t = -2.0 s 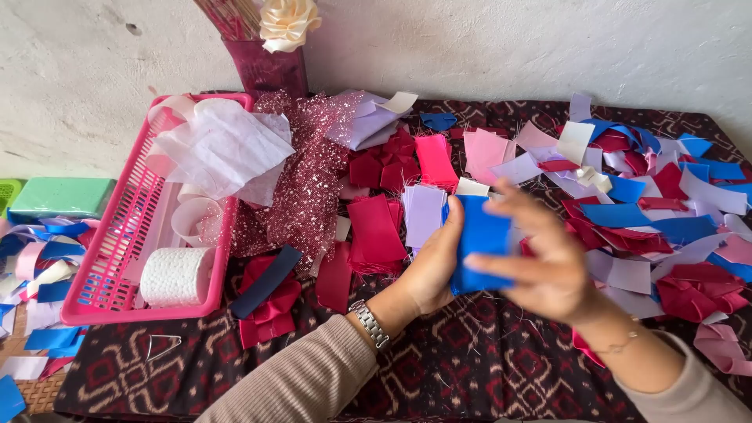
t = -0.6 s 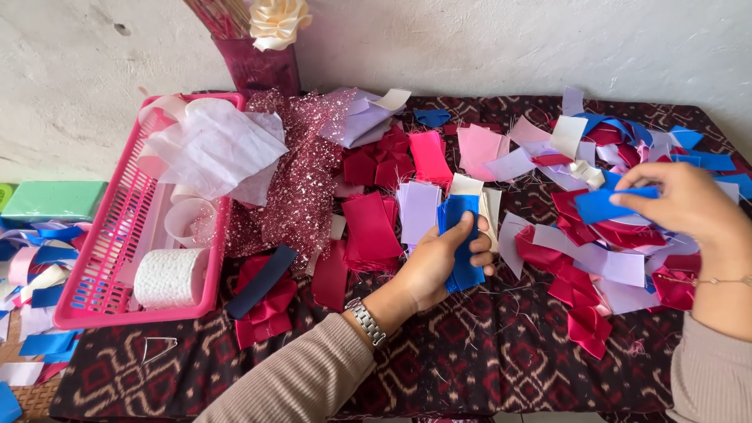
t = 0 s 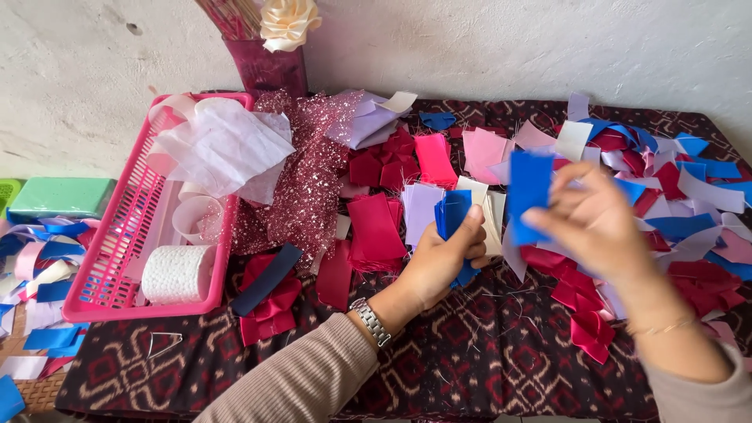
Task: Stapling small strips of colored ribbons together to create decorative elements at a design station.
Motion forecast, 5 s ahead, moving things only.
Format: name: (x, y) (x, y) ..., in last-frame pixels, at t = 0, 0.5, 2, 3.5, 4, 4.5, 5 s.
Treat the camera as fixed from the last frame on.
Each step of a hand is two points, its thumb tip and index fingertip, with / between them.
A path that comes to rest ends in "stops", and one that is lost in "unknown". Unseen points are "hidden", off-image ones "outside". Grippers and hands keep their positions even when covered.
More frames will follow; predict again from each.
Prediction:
stack of blue ribbon strips: (456, 233) (467, 237) (465, 252) (467, 244) (467, 238) (474, 248) (469, 252)
blue ribbon strip: (530, 197) (480, 235) hidden hidden hidden hidden hidden
blue ribbon strip: (630, 189) (630, 189) (630, 189) (474, 223) (468, 226) hidden hidden
cream ribbon strip: (572, 140) (572, 140) (572, 140) (572, 140) (572, 140) (572, 140) (585, 121)
left hand: (480, 209)/(465, 235) (485, 212)/(492, 222) (500, 244)/(481, 262) (472, 208)/(498, 233) (441, 188)/(497, 218) (479, 211)/(503, 230) (476, 214)/(498, 232)
right hand: (531, 220)/(548, 189) (482, 256)/(511, 223) (458, 291)/(465, 215) (483, 241)/(491, 253) (461, 257)/(463, 256) (619, 117)/(633, 97) (575, 154)/(597, 141)

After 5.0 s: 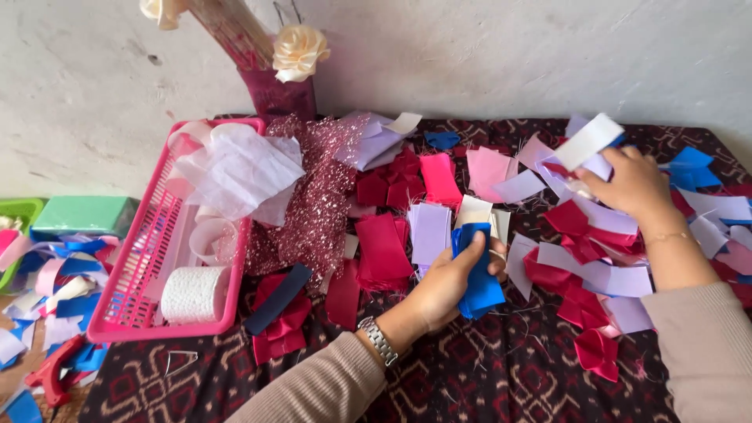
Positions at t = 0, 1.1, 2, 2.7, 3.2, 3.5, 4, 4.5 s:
blue ribbon strip: hidden (631, 178) (630, 170) (720, 158) (713, 149) (594, 185) (484, 251) (483, 256)
cream ribbon strip: (587, 141) (578, 216) stops
lavender ribbon strip: hidden hidden (577, 174) (655, 163) (583, 177) stops
left hand: (481, 233)/(504, 251) (486, 238)/(508, 257) (484, 234)/(505, 255) (482, 229)/(507, 253) (481, 229)/(507, 252) (476, 224)/(506, 250) (465, 215)/(509, 233) (437, 220)/(518, 244)
right hand: (579, 172)/(601, 158) (639, 177)/(644, 182) (647, 164)/(660, 166) outside/(746, 142) (744, 159)/(727, 127) (600, 188)/(620, 208) (472, 273)/(477, 274) (461, 289)/(479, 277)

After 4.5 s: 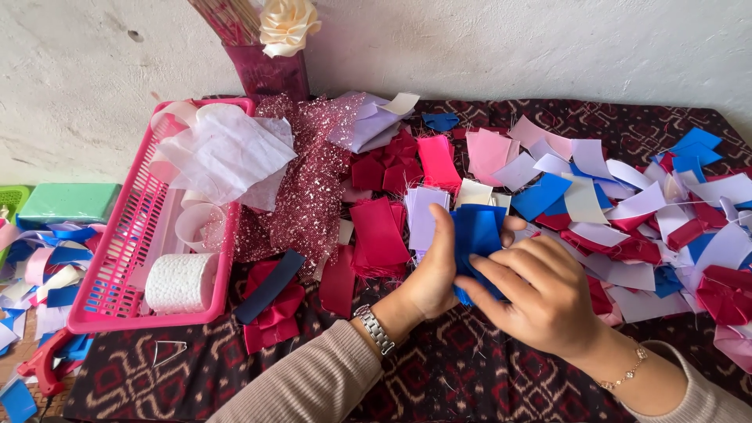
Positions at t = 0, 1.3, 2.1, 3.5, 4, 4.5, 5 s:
stack of blue ribbon strips: (478, 253) (464, 251) (467, 260) (470, 247) (474, 276) stops
blue ribbon strip: hidden (544, 227) (507, 229) (481, 248) hidden hidden hidden
left hand: (432, 204)/(517, 228) (436, 188)/(509, 226) (500, 245)/(503, 227) (483, 220)/(492, 234) (507, 256)/(505, 261) (495, 247)/(500, 257) (497, 248)/(503, 261)
right hand: (457, 276)/(476, 263) (564, 225)/(559, 202) (524, 256)/(532, 255) (472, 276)/(493, 247) (454, 332)/(468, 234) (555, 187)/(562, 162) (556, 192)/(564, 158)

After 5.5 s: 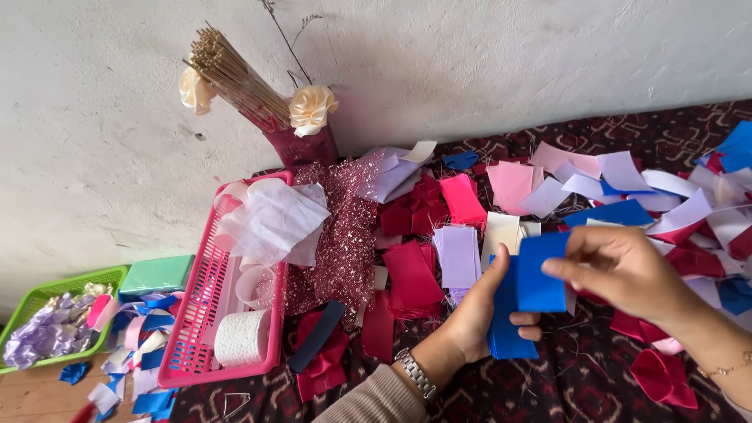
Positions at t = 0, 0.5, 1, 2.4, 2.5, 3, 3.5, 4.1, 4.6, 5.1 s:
stack of blue ribbon strips: (511, 311) (502, 303) (513, 299) (496, 291) (492, 288) (501, 293) (505, 300) (497, 293) stops
blue ribbon strip: (543, 273) (511, 306) (524, 306) hidden hidden hidden hidden hidden hidden hidden
blue ribbon strip: (610, 215) (610, 215) (610, 215) (510, 293) (507, 292) hidden hidden hidden hidden hidden
blue ribbon strip: hidden hidden hidden hidden hidden hidden (660, 205) (677, 188) (546, 267) (508, 290)
left hand: (506, 243)/(547, 272) (505, 265)/(529, 267) (518, 261)/(540, 265) (505, 257)/(508, 251) (494, 250)/(506, 247) (504, 254)/(525, 258) (511, 263)/(530, 269) (504, 257)/(520, 262) (505, 255)/(517, 267) (504, 246)/(530, 251)
right hand: (549, 267)/(564, 279) (511, 303)/(536, 310) (635, 200)/(638, 178) (515, 302)/(534, 297) (519, 298)/(529, 295) (668, 177)/(659, 169) (656, 204)/(644, 193) (679, 180)/(689, 178) (541, 258)/(558, 271) (516, 359)/(524, 222)

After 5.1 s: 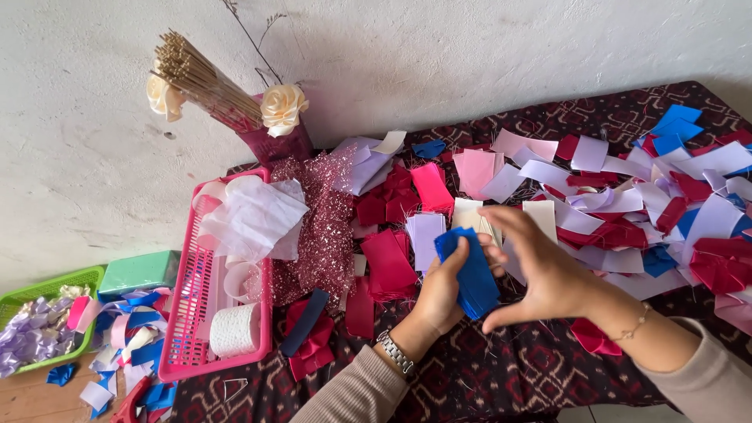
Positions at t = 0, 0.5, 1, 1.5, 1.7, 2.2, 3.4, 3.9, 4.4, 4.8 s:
stack of blue ribbon strips: (468, 273) (474, 284) (476, 288) (477, 283) (475, 283) (476, 285) (470, 281) (471, 276) (452, 260) (456, 268)
blue ribbon strip: (674, 127) (674, 127) (674, 127) (674, 127) (668, 122) (645, 144) (538, 231) (476, 266) (458, 251) hidden
left hand: (469, 233)/(492, 237) (497, 264)/(500, 267) (494, 271)/(501, 275) (501, 265)/(504, 277) (499, 264)/(502, 274) (499, 266)/(503, 277) (495, 257)/(496, 271) (476, 238)/(494, 241) (436, 224)/(458, 225) (457, 235)/(472, 241)
right hand: (481, 331)/(484, 214) (463, 319)/(459, 245) (466, 343)/(460, 235) (656, 135)/(718, 106) (617, 154)/(648, 127) (627, 162)/(649, 175) (531, 226)/(552, 234) (473, 262)/(502, 279) (499, 303)/(499, 298) (608, 169)/(613, 148)

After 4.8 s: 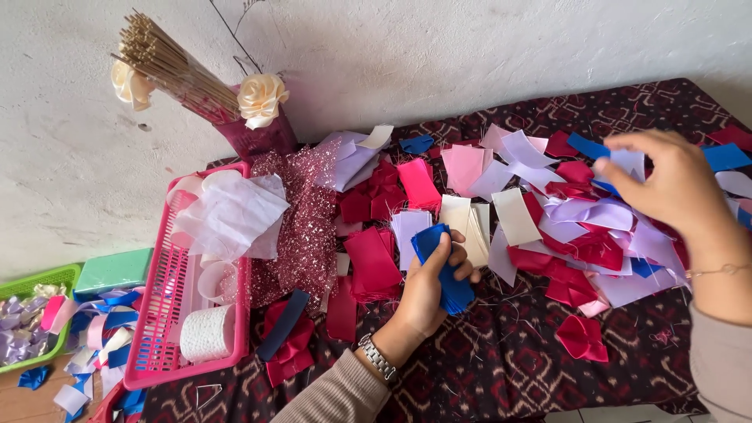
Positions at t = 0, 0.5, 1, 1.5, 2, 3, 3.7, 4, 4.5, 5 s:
stack of blue ribbon strips: (443, 269) (446, 272) (455, 274) (450, 270) (451, 271) (453, 275) (451, 265) (450, 265) (471, 288) (474, 280)
blue ribbon strip: (606, 186) (589, 162) (493, 202) (451, 266) hidden hidden hidden hidden hidden hidden
blue ribbon strip: (589, 147) (589, 147) (589, 147) (589, 147) (589, 147) (597, 133) (447, 247) (453, 267) hidden hidden
left hand: (445, 235)/(461, 241) (452, 238)/(466, 247) (432, 226)/(483, 250) (457, 237)/(486, 244) (459, 241)/(476, 243) (461, 241)/(477, 251) (475, 251)/(468, 233) (443, 229)/(465, 238) (494, 273)/(494, 263) (437, 236)/(487, 225)
right hand: (600, 167)/(605, 145) (619, 152)/(624, 151) (532, 231)/(521, 234) (471, 291)/(459, 287) (509, 261)/(501, 232) (599, 141)/(611, 141) (463, 257)/(456, 263) (459, 310)/(461, 227) (456, 330)/(460, 252) (470, 315)/(509, 213)

